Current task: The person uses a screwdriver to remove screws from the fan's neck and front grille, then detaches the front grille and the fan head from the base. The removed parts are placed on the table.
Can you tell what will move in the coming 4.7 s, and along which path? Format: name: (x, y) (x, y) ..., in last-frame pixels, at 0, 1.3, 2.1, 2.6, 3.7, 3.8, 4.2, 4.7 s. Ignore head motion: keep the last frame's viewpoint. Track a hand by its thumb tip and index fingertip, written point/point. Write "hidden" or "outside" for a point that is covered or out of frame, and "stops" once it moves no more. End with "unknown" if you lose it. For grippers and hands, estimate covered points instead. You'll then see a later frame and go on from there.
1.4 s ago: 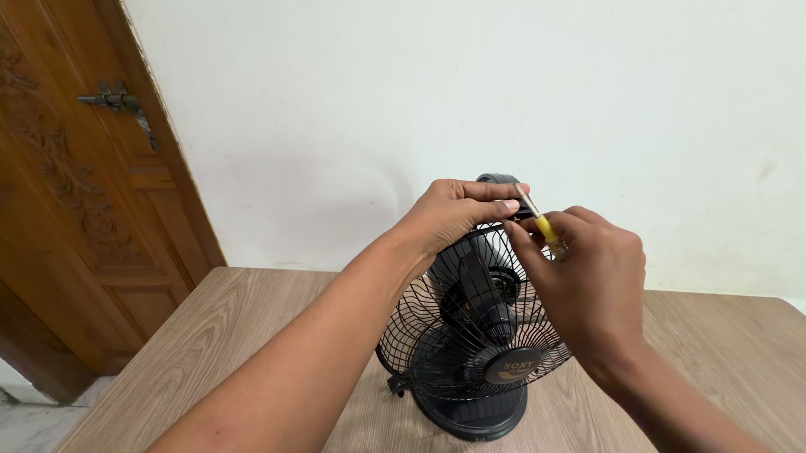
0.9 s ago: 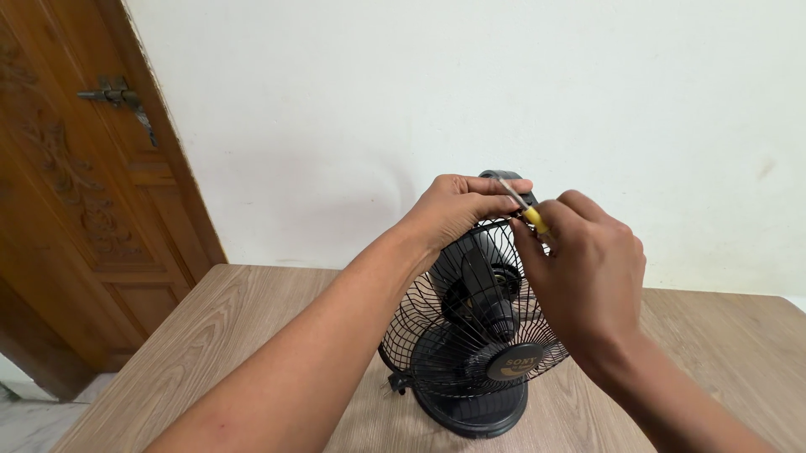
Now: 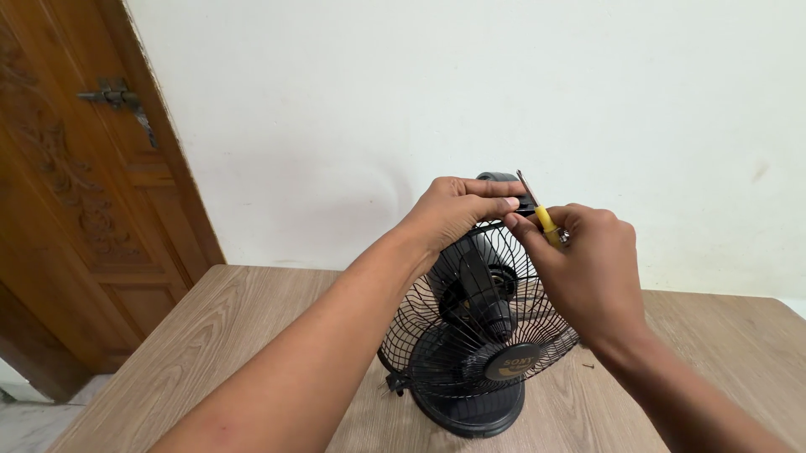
yellow and red screwdriver: (550, 228) (536, 230) (576, 230) (575, 209) (540, 187) (559, 179) (551, 181) (560, 170)
left hand: (512, 206)/(523, 195) (513, 212)/(526, 199) (506, 202)/(521, 191) (520, 196)/(528, 190) (497, 180)/(509, 208) (489, 177)/(502, 199) (496, 174)/(505, 190) (496, 175)/(502, 186)
right hand: (512, 219)/(532, 230) (509, 226)/(528, 227) (531, 231)/(543, 232) (532, 205)/(528, 216) (497, 196)/(508, 188) (511, 177)/(518, 193) (505, 191)/(523, 191) (508, 186)/(510, 182)

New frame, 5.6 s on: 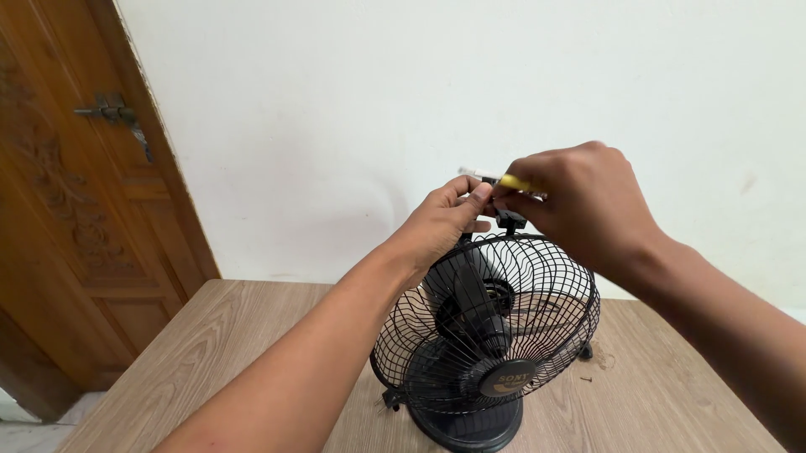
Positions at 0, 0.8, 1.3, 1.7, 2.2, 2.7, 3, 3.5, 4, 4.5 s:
black table fan: (481, 325) (482, 324) (478, 325) (490, 315) (484, 309) (474, 328) (479, 321) (484, 309) (488, 332) (488, 336)
yellow and red screwdriver: (521, 185) (556, 177) (648, 329) (639, 378) (616, 369) (609, 318) (612, 315) (620, 292) (606, 316) (608, 319)
small metal screw: hidden (510, 177) hidden hidden hidden (593, 365) (593, 365) (593, 365) hidden hidden
left hand: (492, 180)/(501, 202) (490, 181)/(505, 215) (518, 217)/(497, 199) (521, 214)/(500, 195) (517, 214)/(495, 193) (455, 177)/(453, 189) (415, 339)/(397, 285) (426, 298)/(400, 276) (429, 283)/(420, 306) (429, 282)/(417, 308)
right hand: (502, 197)/(507, 192) (503, 187)/(506, 189) (610, 310)/(633, 332) (607, 367)/(615, 378) (589, 372)/(599, 375) (585, 305)/(573, 300) (585, 300)/(567, 293) (588, 251)/(571, 273) (564, 265)/(571, 302) (564, 271)/(569, 308)

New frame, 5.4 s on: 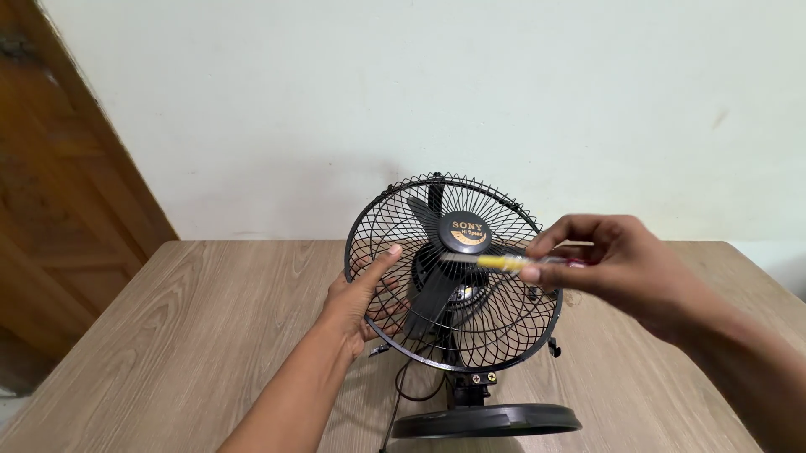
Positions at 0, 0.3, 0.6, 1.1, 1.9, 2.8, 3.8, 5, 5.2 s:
yellow and red screwdriver: (514, 264) (499, 294) (507, 327) (498, 335) (492, 355) (477, 357) (476, 361) (502, 332) (494, 338)
left hand: (399, 250)/(392, 268) (399, 249)/(393, 267) (401, 250)/(395, 268) (399, 249)/(393, 267) (396, 251)/(389, 267) (396, 244)/(390, 257) (396, 245)/(390, 261) (414, 270)/(378, 273) (416, 270)/(380, 274)
right hand: (526, 276)/(532, 260) (525, 283)/(529, 237) (532, 315)/(522, 264) (517, 340)/(497, 295) (498, 365)/(489, 331) (506, 270)/(516, 327) (494, 267)/(512, 326) (501, 336)/(505, 296) (500, 345)/(498, 304)

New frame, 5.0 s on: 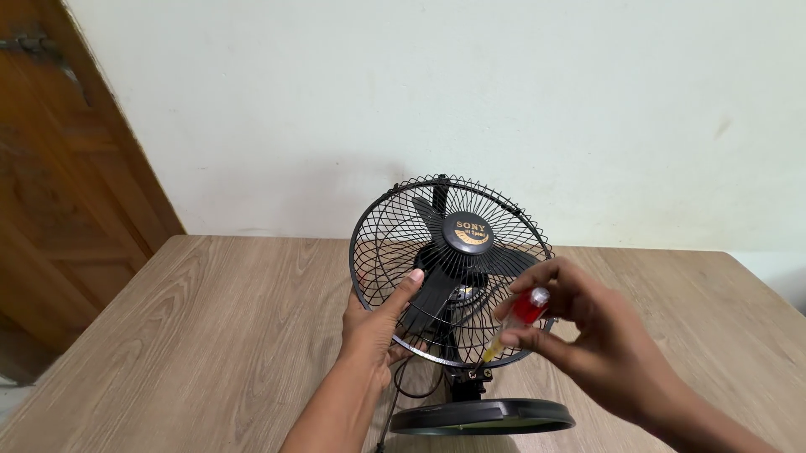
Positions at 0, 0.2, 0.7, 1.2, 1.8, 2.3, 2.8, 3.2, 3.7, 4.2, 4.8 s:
yellow and red screwdriver: (509, 332) (501, 338) (486, 345) (496, 338) (502, 342) (498, 338) (498, 335) (490, 336) (492, 338) (490, 334) (491, 331)
left hand: (422, 271)/(385, 274) (424, 271)/(387, 275) (425, 271)/(388, 275) (425, 270)/(386, 275) (422, 266)/(385, 275) (427, 274)/(383, 282) (429, 271)/(386, 287) (428, 271)/(383, 288) stops
right hand: (507, 336)/(512, 297) (507, 345)/(505, 304) (496, 345)/(481, 318) (497, 340)/(490, 311) (499, 341)/(505, 313) (495, 337)/(493, 307) (494, 324)/(497, 293) (488, 325)/(488, 302) (490, 322)/(497, 304) (503, 315)/(493, 301) (506, 308)/(498, 296)

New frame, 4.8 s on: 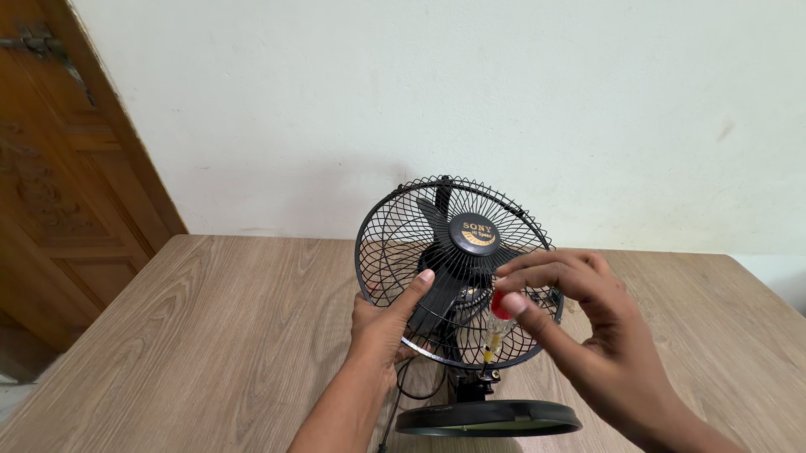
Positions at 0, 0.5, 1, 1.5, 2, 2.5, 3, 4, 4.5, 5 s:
yellow and red screwdriver: (496, 332) (499, 338) (498, 327) (497, 330) (502, 335) (500, 326) (501, 334) (498, 330) (495, 328) (532, 355)
right hand: (512, 310)/(503, 298) (502, 314)/(512, 303) (504, 313)/(497, 286) (500, 317)/(503, 291) (501, 317)/(510, 304) (513, 307)/(504, 282) (503, 325)/(510, 301) (518, 315)/(511, 292) (510, 308)/(500, 285) (462, 374)/(505, 365)

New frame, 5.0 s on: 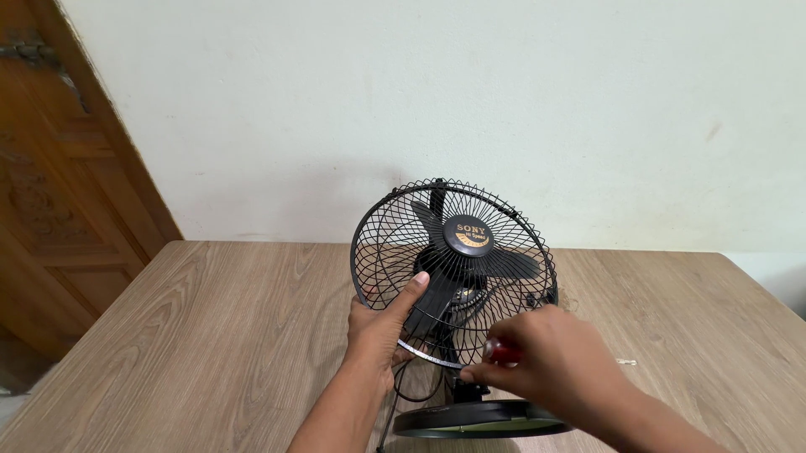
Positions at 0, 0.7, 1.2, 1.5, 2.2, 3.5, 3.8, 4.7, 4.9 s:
yellow and red screwdriver: (529, 356) (521, 361) (526, 356) (522, 360) (520, 361) (620, 259) (589, 314) (572, 303) (573, 297)
left hand: (427, 275)/(380, 289) (428, 276)/(379, 290) (427, 276)/(376, 292) (428, 276)/(382, 290) (428, 275)/(380, 289) (422, 276)/(384, 290) (421, 272)/(391, 289) (420, 271)/(395, 288) (418, 271)/(397, 286)
right hand: (459, 376)/(503, 366) (479, 377)/(486, 373) (467, 385)/(489, 365) (475, 378)/(485, 371) (469, 384)/(480, 369) (577, 268)/(582, 262) (569, 323)/(577, 319) (562, 311)/(569, 303) (562, 303)/(569, 297)

